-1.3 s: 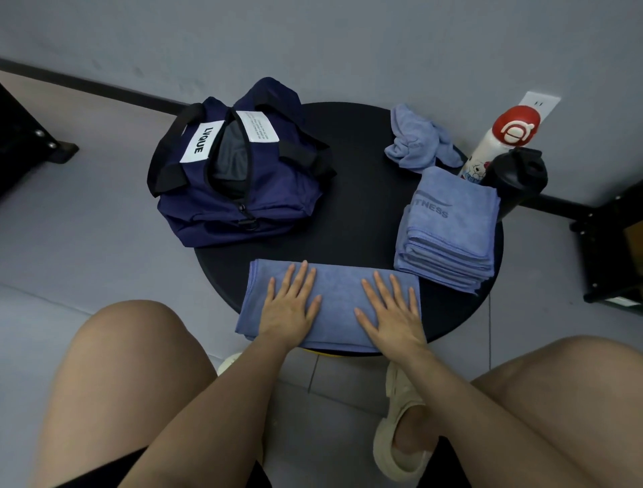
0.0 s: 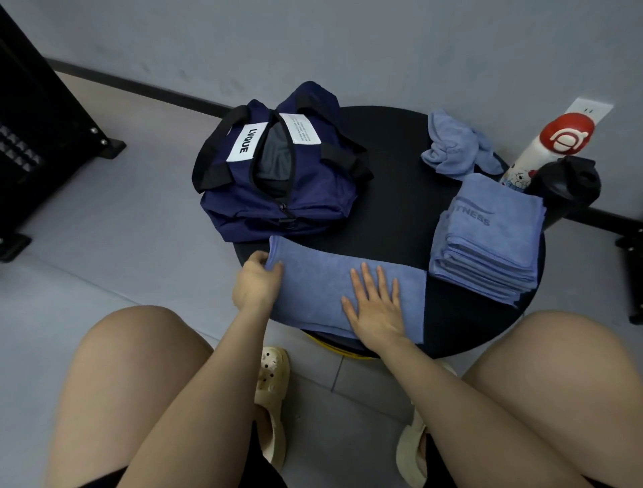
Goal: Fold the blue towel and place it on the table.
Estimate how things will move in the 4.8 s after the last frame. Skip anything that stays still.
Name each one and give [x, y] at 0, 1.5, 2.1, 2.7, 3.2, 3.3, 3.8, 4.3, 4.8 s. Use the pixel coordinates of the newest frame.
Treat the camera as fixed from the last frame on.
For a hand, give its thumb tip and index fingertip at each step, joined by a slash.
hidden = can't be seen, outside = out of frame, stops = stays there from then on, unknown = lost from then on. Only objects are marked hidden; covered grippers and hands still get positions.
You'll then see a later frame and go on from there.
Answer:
blue microfiber towel: [342, 294] [359, 280] [368, 287] [367, 293] [370, 293] [370, 294] [371, 300] [406, 269] [509, 205]
left hand: [276, 261]/[272, 260] [365, 309]/[375, 278] [392, 327]/[394, 296] [363, 289]/[353, 258] [354, 285]/[341, 254] [343, 282]/[323, 258] [341, 285]/[336, 281] [369, 251]/[359, 244] [470, 187]/[454, 178]
right hand: [344, 297]/[356, 266] [393, 278]/[395, 271] [408, 287]/[417, 272] [372, 293]/[384, 264] [392, 278]/[399, 259] [400, 278]/[419, 258] [398, 295]/[402, 293] [437, 258]/[446, 256] [548, 198]/[558, 192]

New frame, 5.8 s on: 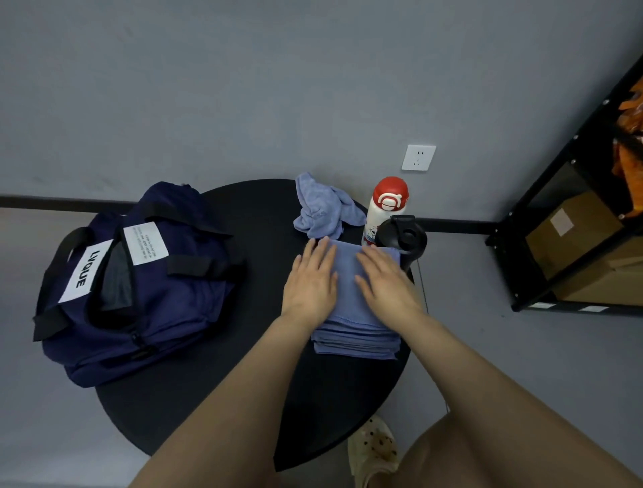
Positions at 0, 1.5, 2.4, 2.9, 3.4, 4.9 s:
blue microfiber towel: [325, 208] [324, 205] [303, 205] [254, 193] [210, 146] outside
left hand: [335, 267]/[329, 236] [303, 240]/[304, 222] [279, 177]/[280, 176] [221, 109]/[222, 103] outside unknown
right hand: [357, 273]/[361, 247] [324, 239]/[321, 226] [313, 176]/[310, 180] [268, 102]/[261, 108] outside unknown

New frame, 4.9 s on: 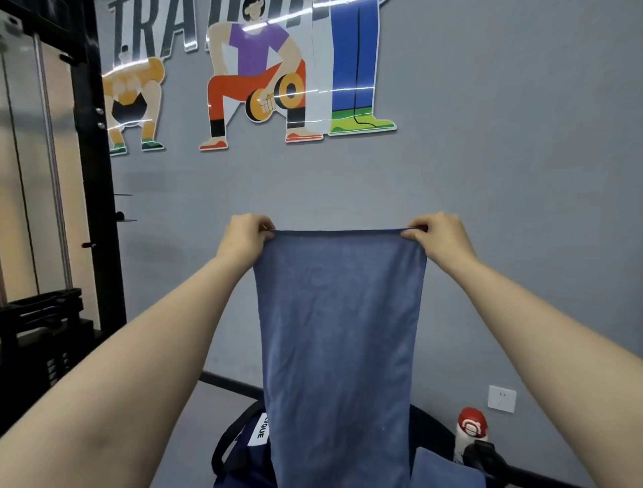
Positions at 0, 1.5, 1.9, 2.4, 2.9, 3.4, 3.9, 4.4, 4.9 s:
blue microfiber towel: [340, 357] [349, 486] outside outside outside outside outside outside outside
left hand: [263, 232]/[272, 234] [270, 324]/[275, 320] [271, 367]/[279, 365] [274, 469]/[283, 471] outside outside outside outside outside
right hand: [406, 230]/[405, 232] [421, 327]/[421, 325] [401, 370]/[401, 369] [409, 476]/[406, 476] outside outside outside outside outside

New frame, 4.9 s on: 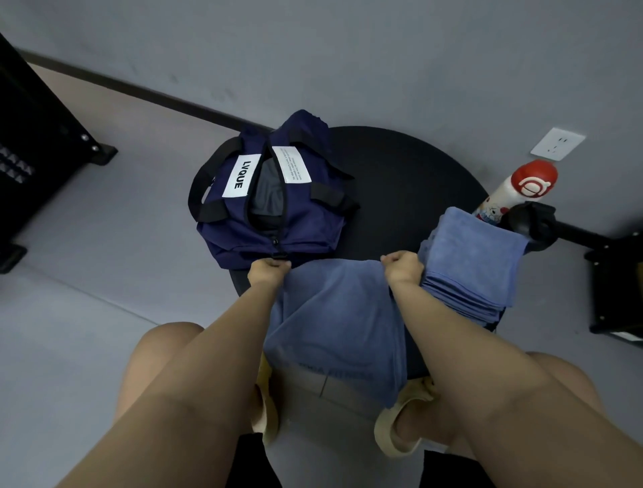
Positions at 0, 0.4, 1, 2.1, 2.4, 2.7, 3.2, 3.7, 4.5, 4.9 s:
blue microfiber towel: [337, 322] [339, 316] [345, 255] [363, 234] [370, 257] [379, 297] [361, 369] [349, 336] [344, 355] [340, 355]
left hand: [289, 265]/[287, 270] [270, 257]/[272, 251] [227, 189]/[233, 181] [202, 121]/[202, 114] [204, 138]/[202, 135] [224, 202]/[224, 196] [239, 281]/[239, 269] [252, 265]/[259, 261] [253, 328]/[266, 326] [249, 358]/[269, 356]
right hand: [388, 259]/[384, 262] [406, 244]/[400, 238] [471, 211]/[467, 194] [578, 153]/[564, 142] [606, 166]/[581, 164] [595, 227]/[578, 219] [527, 306]/[513, 295] [473, 280]/[459, 282] [437, 349]/[432, 351] [417, 385]/[413, 382]

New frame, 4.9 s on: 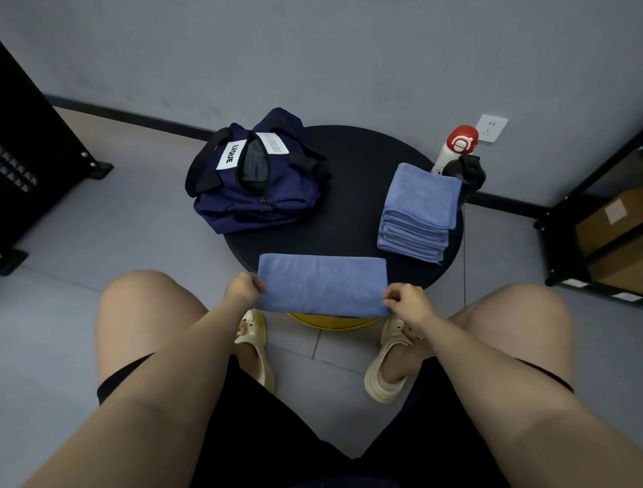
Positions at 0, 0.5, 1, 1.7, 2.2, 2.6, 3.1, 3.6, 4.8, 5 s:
blue microfiber towel: [323, 285] [323, 285] [322, 285] [320, 262] [321, 260] [322, 262] [322, 264] [322, 264] [314, 263] [313, 264]
left hand: [245, 290]/[262, 289] [258, 271]/[256, 263] [265, 258]/[263, 254] [277, 247]/[275, 238] [265, 277]/[290, 253] [268, 278]/[289, 259] [305, 270]/[307, 251] [294, 267]/[293, 245] [260, 252]/[245, 244] [261, 259]/[253, 260]
right hand: [388, 302]/[384, 301] [384, 273]/[384, 267] [350, 284]/[359, 261] [348, 267]/[355, 244] [360, 283]/[353, 261] [378, 279]/[362, 262] [344, 269]/[345, 249] [347, 271]/[360, 249] [320, 266]/[326, 244] [317, 268]/[324, 246]

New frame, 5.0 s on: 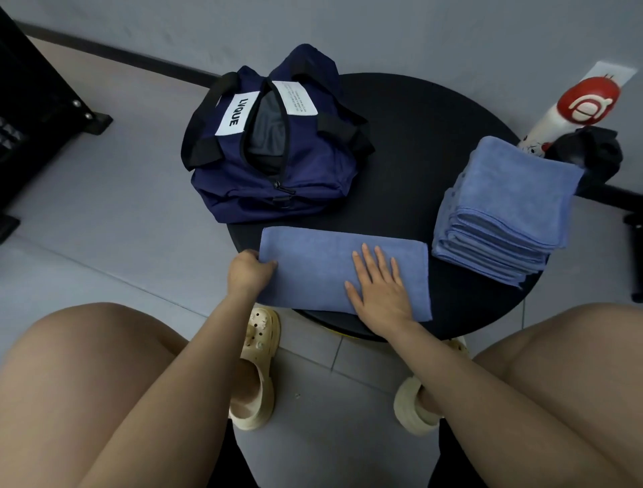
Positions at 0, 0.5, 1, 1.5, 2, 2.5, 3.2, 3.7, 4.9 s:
blue microfiber towel: [342, 272] [336, 271] [343, 270] [360, 268] [379, 271] [378, 275] [378, 275] [380, 276] [580, 138]
left hand: [273, 262]/[263, 261] [287, 256]/[283, 231] [314, 289]/[311, 253] [366, 292]/[373, 269] [405, 317]/[419, 300] [360, 261]/[366, 231] [365, 267]/[357, 235] [351, 262]/[341, 259] [567, 91]/[548, 112]
right hand: [347, 280]/[358, 248] [333, 258]/[339, 244] [336, 244]/[338, 240] [388, 247]/[385, 238] [425, 259]/[424, 251] [387, 262]/[387, 239] [390, 272]/[397, 249] [412, 272]/[416, 271] [576, 165]/[528, 166]

